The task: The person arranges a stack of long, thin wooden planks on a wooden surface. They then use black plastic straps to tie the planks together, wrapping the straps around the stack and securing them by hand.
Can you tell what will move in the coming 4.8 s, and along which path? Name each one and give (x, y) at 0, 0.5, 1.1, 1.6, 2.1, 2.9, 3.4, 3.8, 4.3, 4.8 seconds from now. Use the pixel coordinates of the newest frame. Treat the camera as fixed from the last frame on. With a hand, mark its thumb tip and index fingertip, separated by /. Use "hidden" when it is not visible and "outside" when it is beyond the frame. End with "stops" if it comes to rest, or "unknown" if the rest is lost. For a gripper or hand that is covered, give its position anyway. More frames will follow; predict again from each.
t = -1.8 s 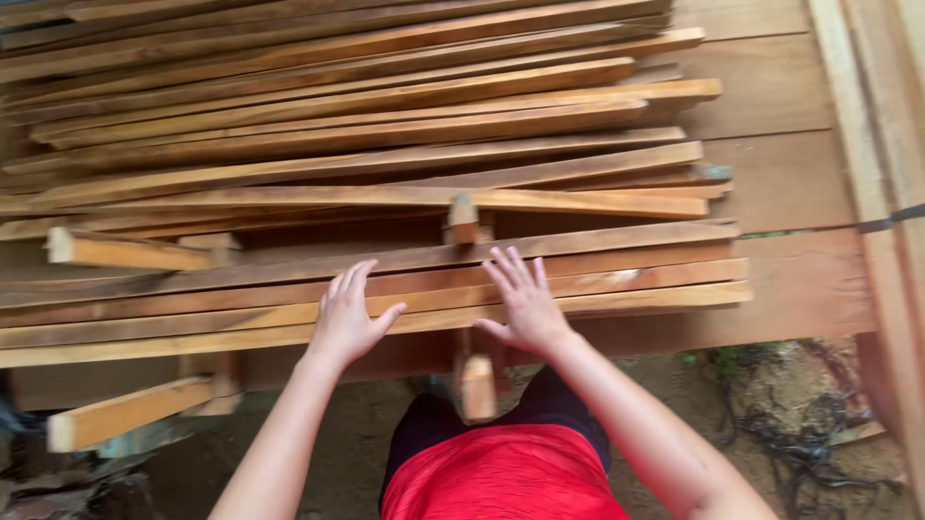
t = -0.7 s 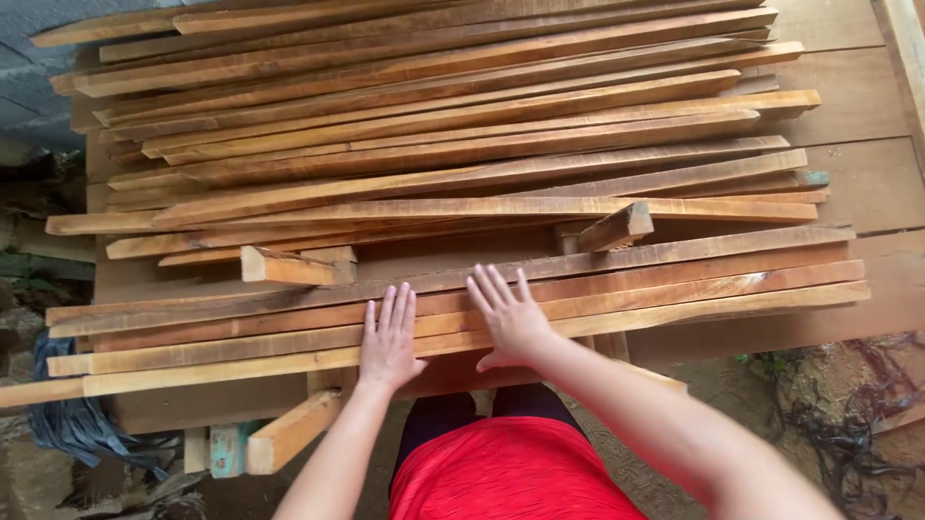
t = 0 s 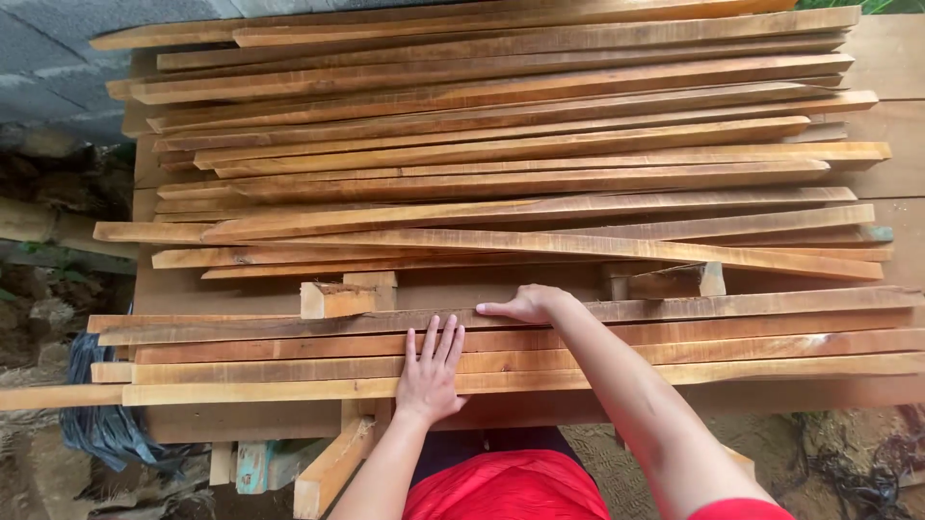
bundle of long thin wooden planks: (484, 348) (482, 352) (507, 340) (507, 340) (502, 346) (465, 346) (440, 345) stops
black plastic strap: hidden hidden hidden hidden hidden hidden hidden (144, 410) (169, 461) (319, 350)
left hand: (466, 397)/(458, 323) (468, 391)/(463, 319) (411, 454)/(418, 450) (255, 373)/(276, 373) (226, 375)/(264, 372) (254, 377)/(289, 379) (106, 450)/(109, 445) (101, 444)/(108, 438) (145, 432)/(155, 425) (235, 401)/(242, 396)
right hand: (482, 307)/(523, 310) (481, 313)/(524, 315) (380, 376)/(365, 340) (238, 387)/(237, 328) (231, 349)/(283, 312) (210, 354)/(255, 324) (84, 483)/(95, 473) (132, 411)/(149, 406) (153, 438)/(153, 440) (250, 279)/(257, 266)

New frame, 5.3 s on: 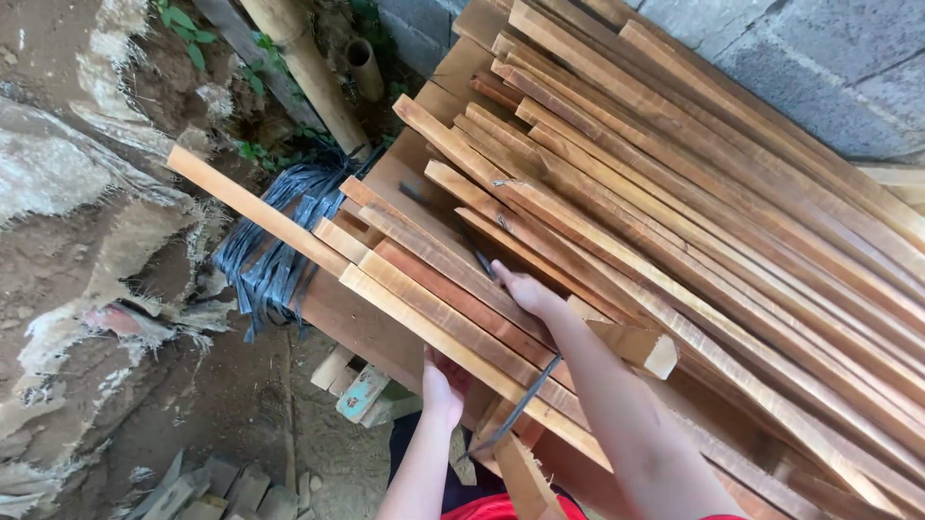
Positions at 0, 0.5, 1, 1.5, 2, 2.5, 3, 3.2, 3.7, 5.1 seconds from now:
black plastic strap: (549, 368) (551, 373) (535, 414) (553, 422) (547, 371) (538, 350) (544, 331) (538, 325) (540, 306) (530, 333)
left hand: (427, 347)/(455, 343) (429, 347)/(467, 330) (445, 387)/(452, 378) (444, 437)/(449, 415) (458, 451)/(458, 421) (513, 399)/(503, 398) (548, 349)/(550, 339) (556, 346)/(555, 337) (567, 314)/(550, 309) (540, 338)/(532, 334)
right hand: (496, 264)/(497, 287) (502, 293)/(491, 310) (515, 338)/(514, 317) (572, 461)/(550, 425) (543, 354)/(532, 346) (548, 321)/(529, 323) (602, 338)/(588, 300) (536, 331)/(536, 315) (525, 315)/(526, 314) (539, 313)/(527, 315)

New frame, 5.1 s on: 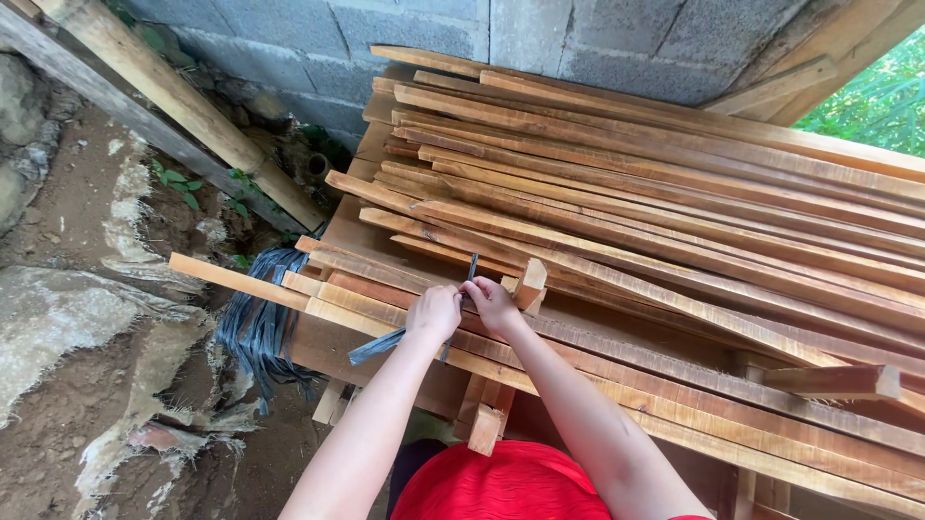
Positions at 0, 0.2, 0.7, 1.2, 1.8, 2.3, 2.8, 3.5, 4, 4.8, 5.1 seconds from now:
black plastic strap: (460, 300) (458, 302) (459, 300) (458, 296) (456, 302) (446, 306) (455, 302) (458, 318) (459, 315) (453, 307) (448, 319)
left hand: (459, 295)/(455, 297) (457, 300)/(454, 303) (461, 305)/(455, 301) (465, 299)/(454, 293) (461, 294)/(457, 300) (453, 292)/(452, 298) (446, 313)/(443, 320) (459, 279)/(464, 290) (451, 310)/(454, 332) (452, 291)/(447, 295) (453, 287)/(453, 293)
right hand: (466, 284)/(460, 291) (464, 284)/(460, 291) (463, 285)/(457, 292) (463, 281)/(458, 288) (464, 301)/(463, 280) (457, 297)/(455, 287) (472, 266)/(472, 278) (475, 275)/(469, 287) (467, 288)/(468, 296) stops

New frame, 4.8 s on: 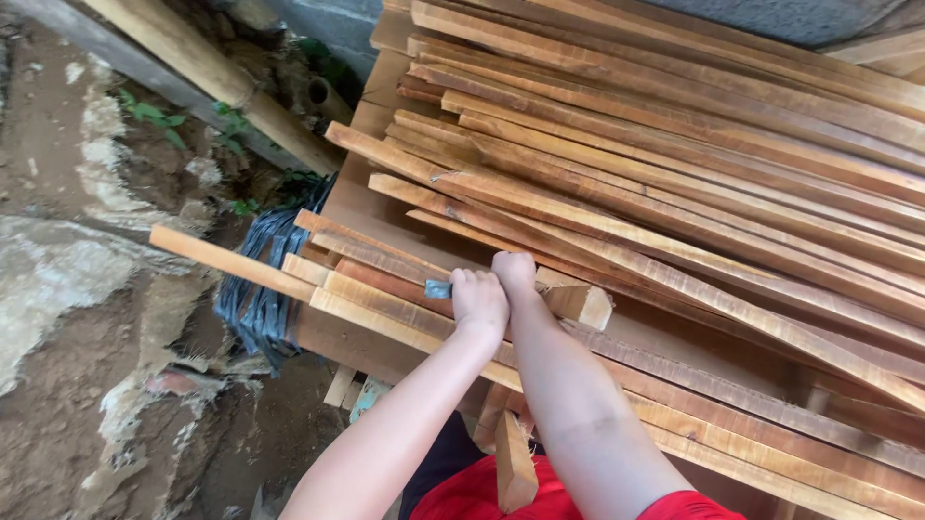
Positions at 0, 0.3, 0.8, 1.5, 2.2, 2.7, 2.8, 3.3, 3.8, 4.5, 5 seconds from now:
black plastic strap: (484, 293) (479, 305) (493, 299) (490, 298) (498, 288) (495, 289) (494, 293) (493, 295) (494, 293) (483, 316) (487, 308)
left hand: (487, 287)/(481, 290) (488, 282)/(487, 285) (493, 301)/(484, 311) (493, 288)/(482, 302) (494, 295)/(484, 306) (494, 289)/(484, 303) (491, 295)/(485, 307) (490, 292)/(487, 309) (483, 293)/(488, 318) (470, 366)/(470, 398) (467, 363)/(468, 390)

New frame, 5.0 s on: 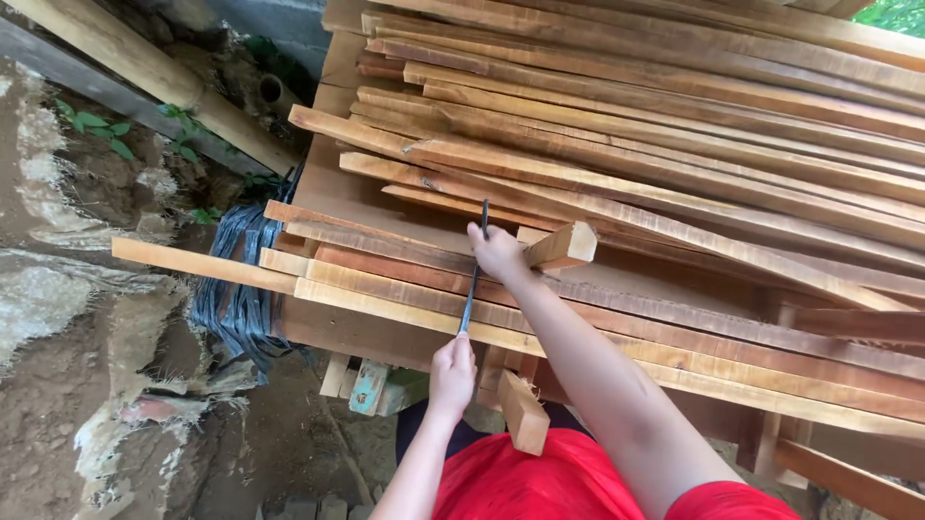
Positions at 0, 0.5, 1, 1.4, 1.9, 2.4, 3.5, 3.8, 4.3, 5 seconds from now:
black plastic strap: (474, 282) (484, 278) (481, 250) (479, 255) (481, 255) (483, 257) (490, 268) (485, 265) (480, 272) (477, 276)
left hand: (462, 337)/(466, 363) (435, 274)/(432, 294) (481, 186)/(464, 184) (470, 252)/(466, 252) (478, 247)/(473, 252) (479, 247)/(474, 252) (477, 247)/(475, 246) (480, 247)/(476, 249) (493, 252)/(483, 247) (479, 230)/(474, 239)
right hand: (474, 225)/(477, 245) (487, 240)/(480, 248) (479, 243)/(475, 253) (478, 238)/(476, 248) (486, 249)/(481, 236) (486, 252)/(487, 248) (498, 283)/(505, 288) (501, 292)/(511, 296) (504, 275)/(502, 279) (502, 277)/(492, 289)

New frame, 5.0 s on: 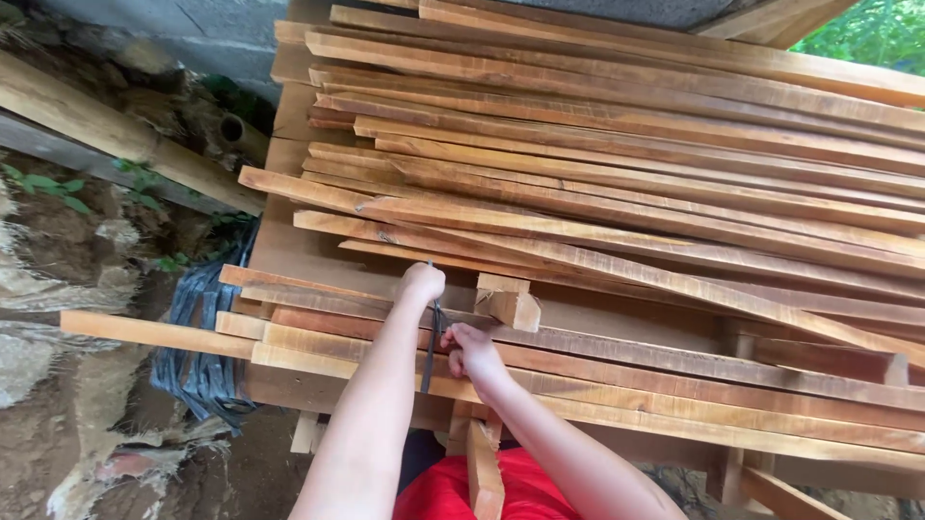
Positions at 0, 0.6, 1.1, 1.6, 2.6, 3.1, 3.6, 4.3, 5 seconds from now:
bundle of long thin wooden planks: (561, 378) (561, 378) (561, 378) (561, 378) (561, 378) (548, 374) (553, 376) (546, 385) (514, 417)
black plastic strap: (435, 324) (436, 322) (433, 319) (440, 319) (438, 325) (429, 321) (432, 318) (425, 326) (414, 339)
left hand: (436, 273)/(433, 281) (440, 263)/(444, 281) (436, 282)/(433, 285) (446, 305)/(438, 309) (429, 320)/(415, 305) (373, 364)/(399, 349) (392, 355)/(403, 353) (386, 360)/(404, 353) (334, 387)/(337, 381)
right hand: (457, 327)/(448, 340) (451, 332)/(459, 315) (441, 282)/(437, 288) (449, 268)/(444, 278) (441, 271)/(443, 274) (406, 322)/(451, 318) (403, 321)/(445, 314) (399, 327)/(446, 326) (291, 389)/(293, 366)

